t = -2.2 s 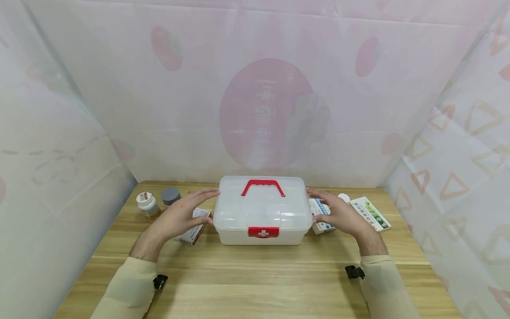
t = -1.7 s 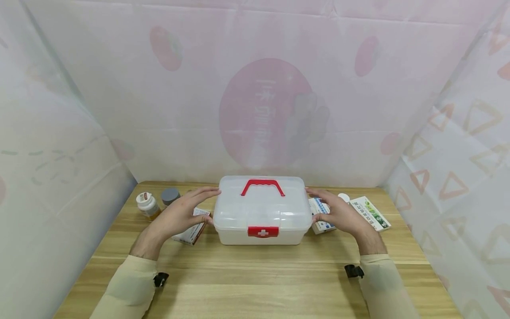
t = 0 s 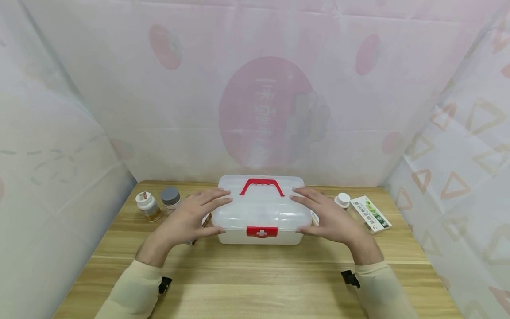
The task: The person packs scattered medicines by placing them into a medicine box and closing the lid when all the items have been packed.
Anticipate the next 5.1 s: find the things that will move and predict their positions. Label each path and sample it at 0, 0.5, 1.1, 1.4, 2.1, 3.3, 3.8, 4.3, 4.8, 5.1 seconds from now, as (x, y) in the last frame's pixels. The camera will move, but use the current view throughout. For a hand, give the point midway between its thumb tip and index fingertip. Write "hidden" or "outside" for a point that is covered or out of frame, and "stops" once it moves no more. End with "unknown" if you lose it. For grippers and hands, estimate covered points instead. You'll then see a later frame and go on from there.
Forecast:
left hand: (222, 216) (244, 225) (249, 224) (249, 227) (247, 229) (247, 227) (246, 222) (241, 218) (227, 206) (216, 195)
right hand: (287, 213) (283, 214) (284, 214) (284, 214) (296, 213) (296, 210) (297, 208) (298, 204) (301, 200) (303, 194)

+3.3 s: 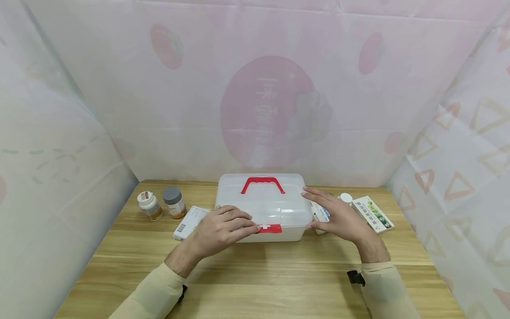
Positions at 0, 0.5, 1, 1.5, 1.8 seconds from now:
left hand: (248, 226) (247, 222) (242, 218) (228, 206) (217, 194)
right hand: (298, 210) (298, 208) (299, 204) (302, 200) (305, 194)

